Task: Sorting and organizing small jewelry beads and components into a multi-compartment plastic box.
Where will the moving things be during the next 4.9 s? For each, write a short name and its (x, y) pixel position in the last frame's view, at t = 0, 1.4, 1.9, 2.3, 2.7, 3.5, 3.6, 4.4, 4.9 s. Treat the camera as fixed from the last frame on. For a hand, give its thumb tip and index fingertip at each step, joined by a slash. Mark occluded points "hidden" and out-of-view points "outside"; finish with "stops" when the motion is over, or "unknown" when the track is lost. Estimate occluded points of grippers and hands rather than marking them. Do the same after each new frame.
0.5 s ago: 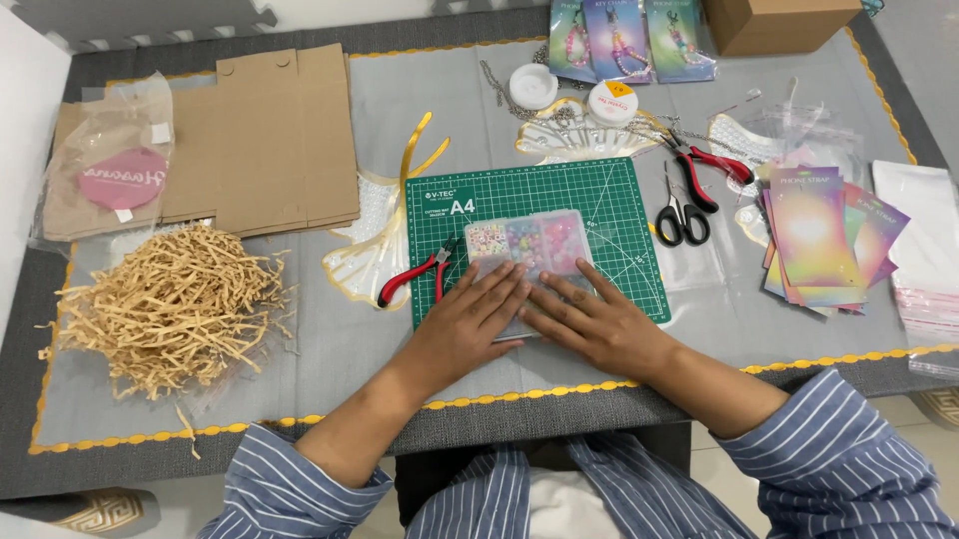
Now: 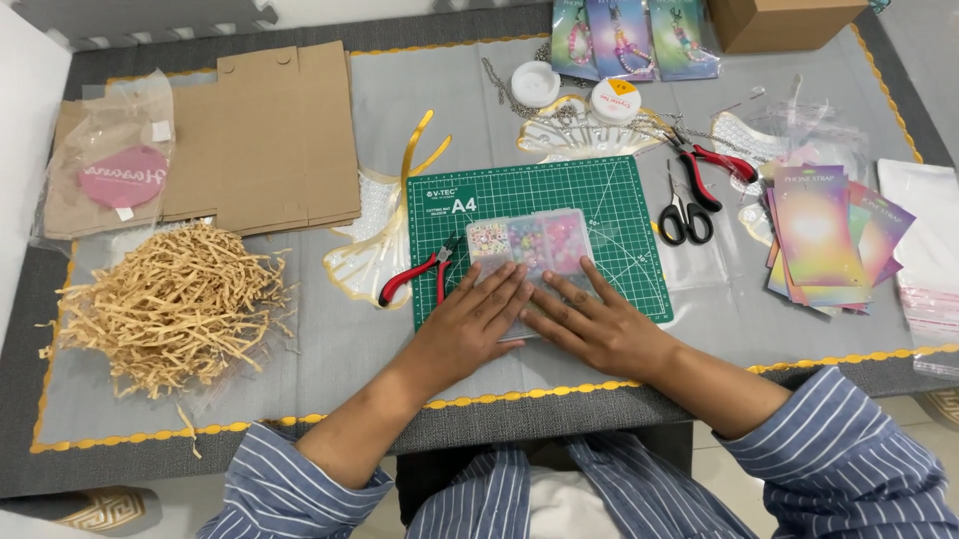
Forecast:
clear plastic compartment box of beads: (532, 273) (539, 263) (452, 119) (440, 114) stops
left hand: (530, 343)/(535, 287) (519, 333)/(487, 224) (414, 163)/(382, 74) (407, 159)/(377, 82) (408, 164)/(380, 89) (533, 230)/(533, 187) (552, 263)/(553, 223) (557, 273)/(559, 234) (558, 275)/(564, 232)
right hand: (545, 331)/(517, 309) (594, 270)/(598, 243) (503, 133)/(510, 112) (485, 125)/(490, 106) (481, 130)/(485, 114) (583, 214)/(574, 198) (583, 217)/(575, 203) (577, 230)/(572, 221) (579, 232)/(571, 221)

